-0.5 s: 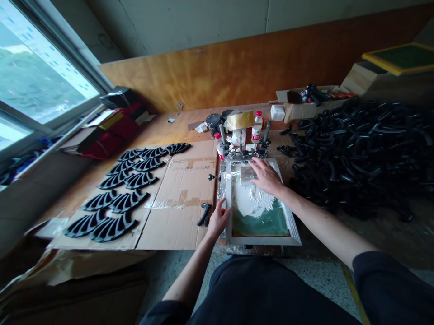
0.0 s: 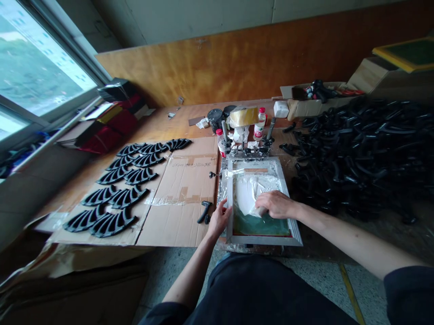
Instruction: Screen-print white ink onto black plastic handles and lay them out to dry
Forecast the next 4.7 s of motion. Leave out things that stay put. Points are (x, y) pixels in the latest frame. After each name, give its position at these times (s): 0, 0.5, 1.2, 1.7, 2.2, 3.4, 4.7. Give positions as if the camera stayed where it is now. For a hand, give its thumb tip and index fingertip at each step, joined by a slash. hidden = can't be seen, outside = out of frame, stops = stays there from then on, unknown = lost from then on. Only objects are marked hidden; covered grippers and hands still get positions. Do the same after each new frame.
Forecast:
aluminium screen frame with yellow edge: (258, 199) (262, 200) (277, 153) (277, 153) (277, 153) (269, 183) (257, 200)
small ink-covered squeegee: (258, 207) (244, 181) (250, 140) (250, 140) (250, 140) (250, 140) (253, 207)
black plastic handle: hidden hidden (249, 198) (191, 209) (196, 213) stops
black plastic handle: hidden hidden hidden (294, 187) (248, 200) hidden hidden
left hand: (230, 207)/(227, 200) (231, 205)/(225, 196) (248, 198)/(254, 204) (195, 210)/(193, 215) (204, 173)/(209, 172) (215, 172)/(225, 173) (231, 204)/(227, 196)
right hand: (264, 207)/(258, 211) (248, 188)/(242, 178) (253, 202)/(254, 202) (289, 194)/(291, 196) (254, 201)/(245, 201) (261, 217)/(258, 215) (256, 206)/(251, 206)

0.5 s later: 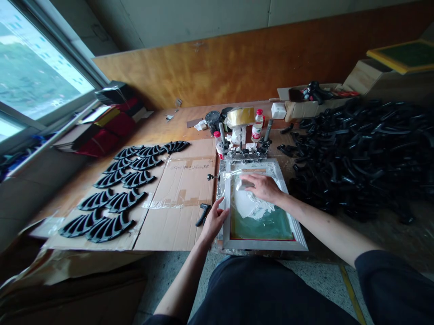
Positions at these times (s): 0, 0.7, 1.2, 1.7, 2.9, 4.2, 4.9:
aluminium screen frame with yellow edge: (260, 202) (273, 157) (273, 157) (273, 157) (266, 187) (255, 202) (271, 158)
small ink-covered squeegee: (242, 184) (247, 143) (247, 143) (247, 143) (247, 143) (251, 210) (247, 144)
black plastic handle: hidden (247, 201) (189, 212) (194, 216) stops
black plastic handle: hidden hidden (292, 189) (246, 203) hidden hidden (249, 201)
left hand: (229, 208)/(224, 198) (246, 201)/(252, 206) (193, 213)/(191, 218) (202, 176)/(207, 175) (212, 176)/(223, 176) (229, 207)/(225, 198) (230, 184)/(236, 185)
right hand: (246, 191)/(240, 181) (252, 205)/(252, 204) (288, 196)/(290, 198) (253, 204)/(244, 203) (259, 219)/(256, 218) (255, 208)/(249, 209) (254, 202)/(258, 201)

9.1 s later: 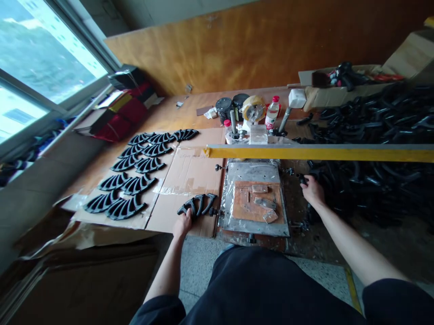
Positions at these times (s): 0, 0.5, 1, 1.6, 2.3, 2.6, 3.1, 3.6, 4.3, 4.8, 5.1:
aluminium screen frame with yellow edge: (293, 151) (293, 148) (269, 196) (266, 195) (268, 196) (285, 166) (283, 150) (283, 150) (289, 155) (266, 195) (266, 195)
small ink-covered squeegee: (258, 135) (258, 135) (258, 135) (260, 207) (259, 168) (265, 138) (265, 138) (265, 138) (265, 138) (265, 138) (255, 195)
black plastic handle: (304, 181) (256, 197) hidden hidden hidden (261, 198) (241, 204) (181, 213) stops
black plastic handle: hidden hidden hidden hidden hidden hidden hidden (317, 175) (257, 192) hidden hidden
left hand: (190, 209)/(190, 219) (208, 155)/(219, 161) (231, 194)/(234, 189) (236, 202)/(234, 193) (233, 195)/(232, 188) (209, 158)/(228, 156) (241, 203)/(246, 209) (187, 214)/(188, 224) (217, 152)/(236, 160) (237, 202)/(231, 191) (236, 202)/(233, 194)
right hand: (302, 184)/(303, 177) (259, 198)/(253, 197) (299, 177)/(296, 172) (270, 203)/(263, 207) (261, 171)/(256, 157) (299, 156)/(297, 159) (256, 199)/(256, 201) (319, 179)/(322, 169) (251, 211)/(246, 198) (272, 171)/(273, 157) (262, 195)/(258, 196)

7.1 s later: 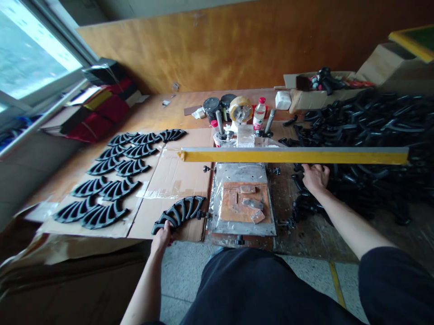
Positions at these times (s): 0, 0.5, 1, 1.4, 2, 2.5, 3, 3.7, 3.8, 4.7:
aluminium screen frame with yellow edge: (276, 153) (278, 150) (258, 198) (255, 196) (255, 196) (272, 181) (282, 144) stops
small ink-covered squeegee: (245, 136) (245, 136) (245, 136) (238, 188) (247, 212) (246, 137) stops
black plastic handle: (170, 218) (170, 218) (170, 218) (170, 218) (170, 218) (170, 218) (170, 218) (170, 218) (170, 218) (163, 201)
black plastic handle: (160, 227) (159, 227) (159, 227) (159, 227) (159, 227) (159, 227) (159, 227) (151, 228) (150, 220) (145, 203)
black plastic handle: (307, 170) (242, 198) hidden hidden hidden hidden (227, 198) (139, 236) (138, 226) (130, 210)
left hand: (169, 222)/(174, 237) (193, 161)/(202, 162) (218, 197)/(219, 190) (224, 202)/(221, 194) (224, 202)/(221, 196) (200, 171)/(216, 173) (230, 201)/(239, 205) (159, 226)/(167, 233) (155, 219)/(162, 227) (172, 215)/(166, 205)
right hand: (306, 173)/(301, 169) (243, 198)/(239, 198) (282, 173)/(282, 169) (246, 190)/(244, 190) (253, 209)/(243, 208) (293, 143)/(290, 143) (240, 199)/(243, 200) (175, 222)/(180, 216) (173, 222)/(177, 215) (173, 216)/(174, 209)

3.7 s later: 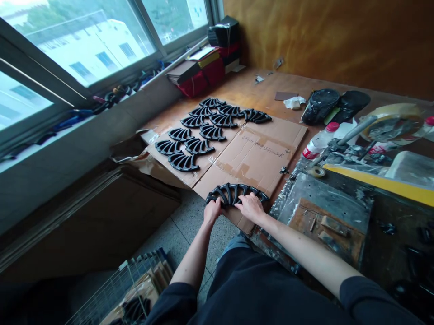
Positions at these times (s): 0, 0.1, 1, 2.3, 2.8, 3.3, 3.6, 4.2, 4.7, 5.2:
aluminium screen frame with yellow edge: (400, 185) (400, 185) (400, 185) (400, 185) (400, 185) (400, 185) (400, 185) (400, 185) (331, 224) (315, 224)
small ink-covered squeegee: (414, 169) (414, 169) (414, 169) (414, 169) (414, 169) (414, 169) (414, 169) (414, 169) (414, 169) (364, 220)
black plastic handle: (236, 191) (236, 191) (236, 191) (255, 129) (261, 133) stops
black plastic handle: (229, 192) (229, 192) (229, 192) (251, 126) (256, 131) stops
black plastic handle: (222, 193) (222, 193) (229, 178) (247, 122) (251, 129) stops
black plastic handle: (215, 196) (216, 188) (221, 173) (244, 119) (247, 128) stops
black plastic handle: (210, 200) (210, 190) (212, 174) (239, 119) (243, 128) stops
black plastic handle: hidden hidden hidden hidden hidden (412, 282) outside (336, 236) hidden hidden
left hand: (220, 197)/(221, 206) (218, 189)/(219, 198) (234, 195)/(231, 183) (252, 135)/(247, 127) (248, 157)/(241, 146) unknown
right hand: (236, 205)/(240, 201) (234, 203)/(237, 198) (235, 197)/(236, 190) unknown

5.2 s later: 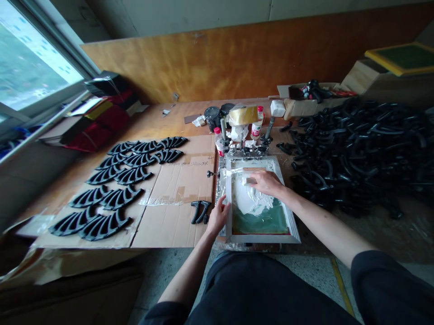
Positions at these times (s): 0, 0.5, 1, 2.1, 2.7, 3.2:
aluminium screen frame with yellow edge: (258, 198) (257, 198) (257, 198) (282, 154) stops
small ink-covered squeegee: (249, 179) (244, 189) (254, 200) (249, 141) stops
black plastic handle: hidden hidden hidden (250, 198) (186, 211) (195, 216)
black plastic handle: hidden hidden hidden hidden (297, 182) (248, 198)
left hand: (229, 204)/(226, 196) (229, 204)/(227, 197) (229, 204)/(226, 197) (227, 177)/(233, 176) (190, 210)/(189, 215) (206, 163)/(214, 170)
right hand: (251, 184)/(252, 181) (245, 192)/(246, 191) (259, 202)/(254, 206) (256, 199)/(259, 199) (296, 196)/(289, 194) (248, 200)/(246, 200)

